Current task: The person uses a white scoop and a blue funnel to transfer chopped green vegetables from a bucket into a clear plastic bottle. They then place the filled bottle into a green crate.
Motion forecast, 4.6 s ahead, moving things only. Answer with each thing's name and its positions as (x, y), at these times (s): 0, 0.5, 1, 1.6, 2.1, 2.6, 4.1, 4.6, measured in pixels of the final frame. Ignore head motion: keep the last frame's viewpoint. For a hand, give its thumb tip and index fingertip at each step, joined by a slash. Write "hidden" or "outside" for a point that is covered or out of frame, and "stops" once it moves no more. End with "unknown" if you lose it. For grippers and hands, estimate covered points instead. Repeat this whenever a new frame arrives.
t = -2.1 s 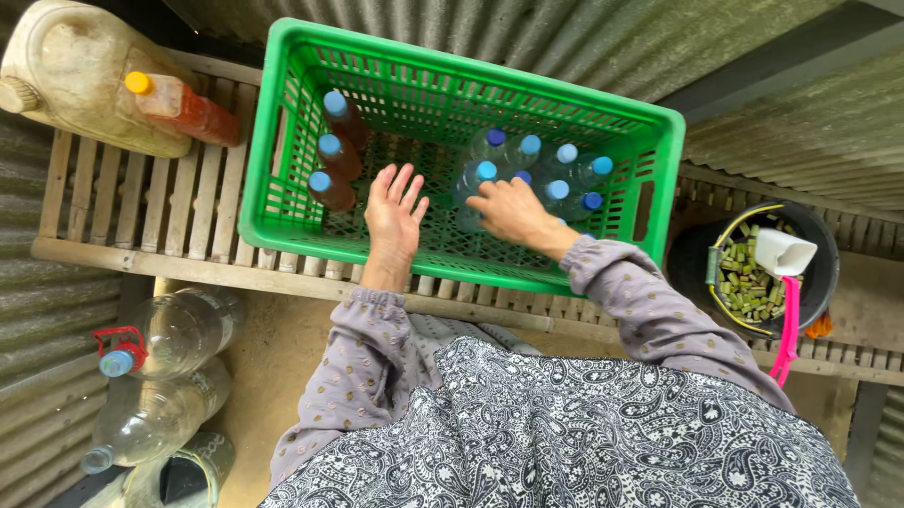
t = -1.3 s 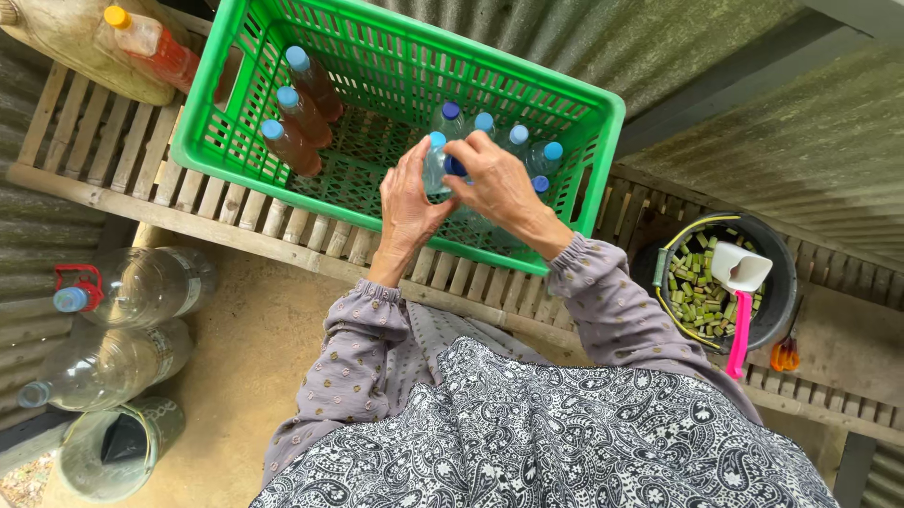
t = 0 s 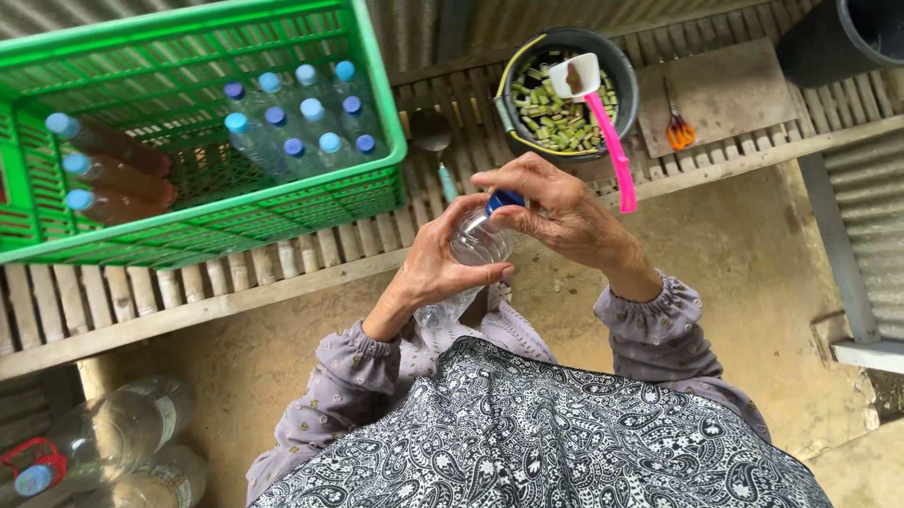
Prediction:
clear plastic bottle: (469, 254) (460, 230) (446, 220) (465, 182) (471, 150) (477, 141) (434, 174) (417, 147)
dark blue bottle cap: (504, 203) (512, 196) (506, 180) (518, 150) (561, 95) (510, 121) hidden hidden
blue plastic funnel: hidden hidden hidden hidden (528, 118) (528, 118) (522, 90) (438, 74)
left hand: (508, 273)/(491, 198) (510, 235)/(490, 177) (497, 220)/(482, 165) (502, 203)/(497, 145) (481, 157)/(468, 122) (474, 141)/(464, 135) (431, 151)/(426, 129) (437, 137)/(426, 119)
right hand: (499, 222)/(483, 184) (516, 193)/(519, 178) (518, 182)/(508, 167) (515, 153)/(512, 139) (558, 99)/(561, 84) (501, 122)/(511, 113) (546, 106)/(541, 95) (445, 112)/(451, 100)

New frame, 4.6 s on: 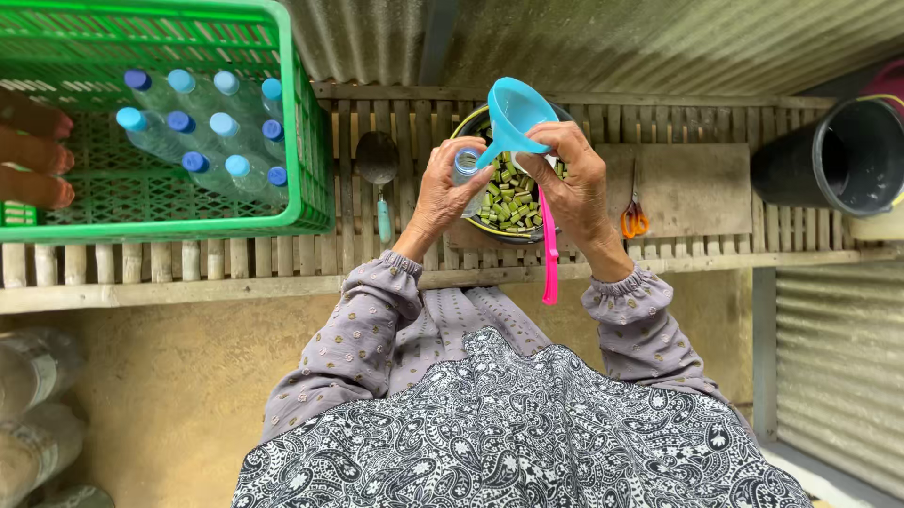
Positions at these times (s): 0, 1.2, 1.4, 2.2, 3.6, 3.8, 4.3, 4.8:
blue plastic funnel: (517, 119) (480, 154) (485, 158) (470, 167) (459, 160) (463, 164) (470, 156) (506, 144)
white scoop with pink handle: (540, 190) (540, 190) (540, 190) (523, 153) (536, 156) (531, 155) (549, 140) (566, 104)
left hand: (491, 173)/(482, 154) (493, 173)/(476, 153) (497, 175)/(476, 148) (481, 171)/(461, 153) (478, 164)/(452, 147) (479, 168)/(456, 151) (483, 160)/(462, 144) (513, 156)/(497, 143)
right hand: (520, 157)/(529, 147) (497, 220)/(494, 149) (478, 210)/(480, 99) (531, 193)/(540, 193) (546, 196)/(546, 180) (541, 208)/(539, 188) (572, 191)/(560, 176) (604, 198)/(594, 165)

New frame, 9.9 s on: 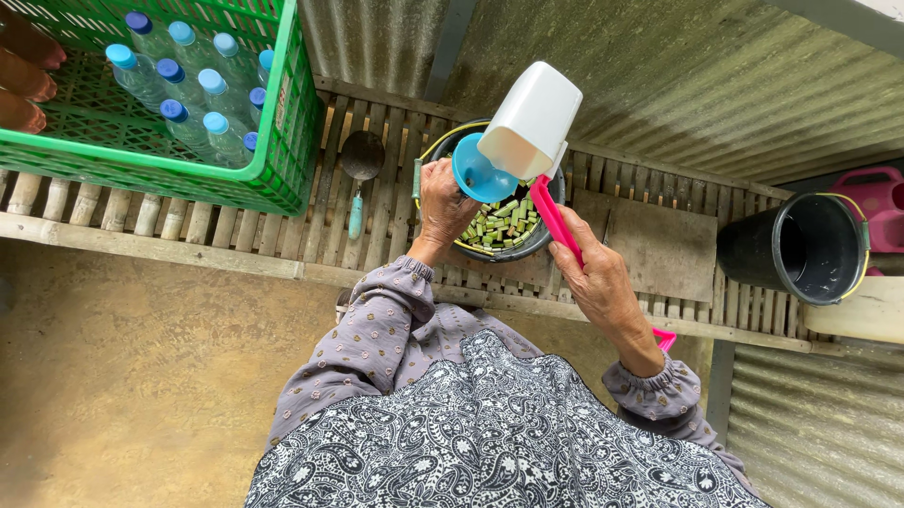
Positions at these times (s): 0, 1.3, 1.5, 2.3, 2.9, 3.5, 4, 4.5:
white scoop with pink handle: (533, 140) (524, 142) (529, 140) (536, 149) (546, 153) (547, 141) (507, 176) (547, 165)
right hand: (553, 247)/(561, 205) (549, 256)/(556, 210) (551, 254)/(559, 209) (529, 262)/(551, 223) (534, 267)/(554, 229) (549, 254)/(563, 214) (510, 221)/(511, 211) (557, 231)/(556, 206)

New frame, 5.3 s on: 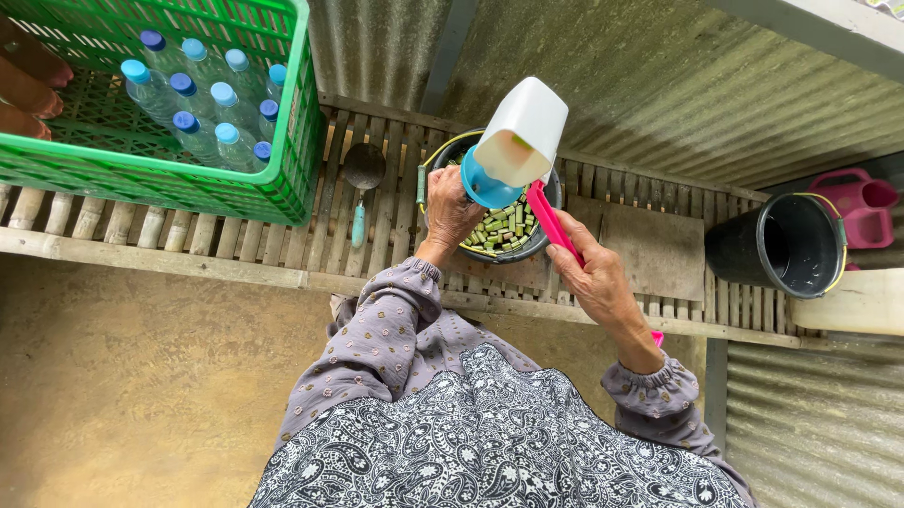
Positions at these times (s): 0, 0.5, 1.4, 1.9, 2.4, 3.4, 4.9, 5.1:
white scoop with pink handle: (524, 148) (507, 152) (532, 148) (539, 148) (542, 150) (530, 148) (529, 198) (549, 179)
left hand: (495, 188)/(482, 171) (501, 191)/(483, 178) stops
right hand: (551, 250)/(555, 211) (537, 256)/(541, 214) (556, 258)/(562, 215) (560, 259)/(565, 219) (560, 259)/(569, 216) (551, 260)/(562, 215) (543, 243)/(540, 226) (571, 241)/(567, 220)

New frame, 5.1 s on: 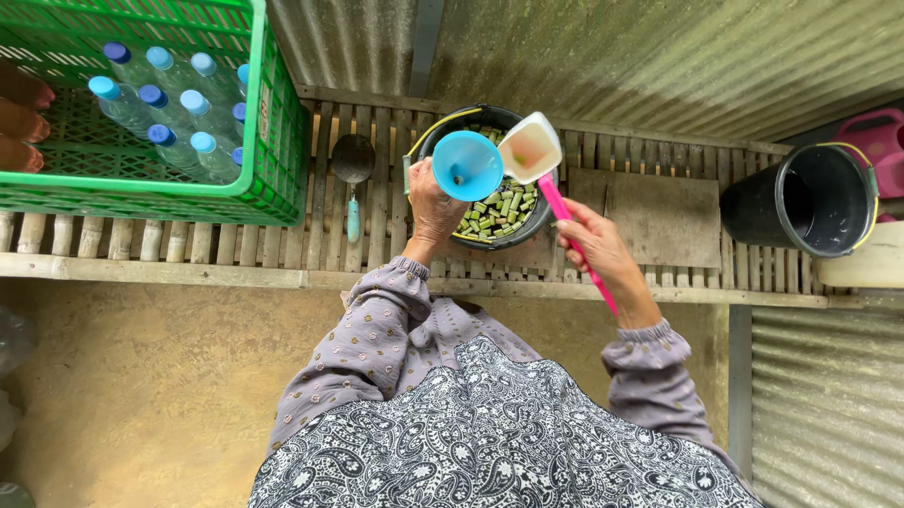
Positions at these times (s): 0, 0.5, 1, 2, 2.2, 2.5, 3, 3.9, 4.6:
white scoop with pink handle: (535, 161) (514, 127) (498, 135) stops
right hand: (561, 224)/(557, 202) (554, 230)/(551, 190) (535, 240)/(537, 196) (534, 245)/(536, 199) (537, 245)/(539, 202) stops

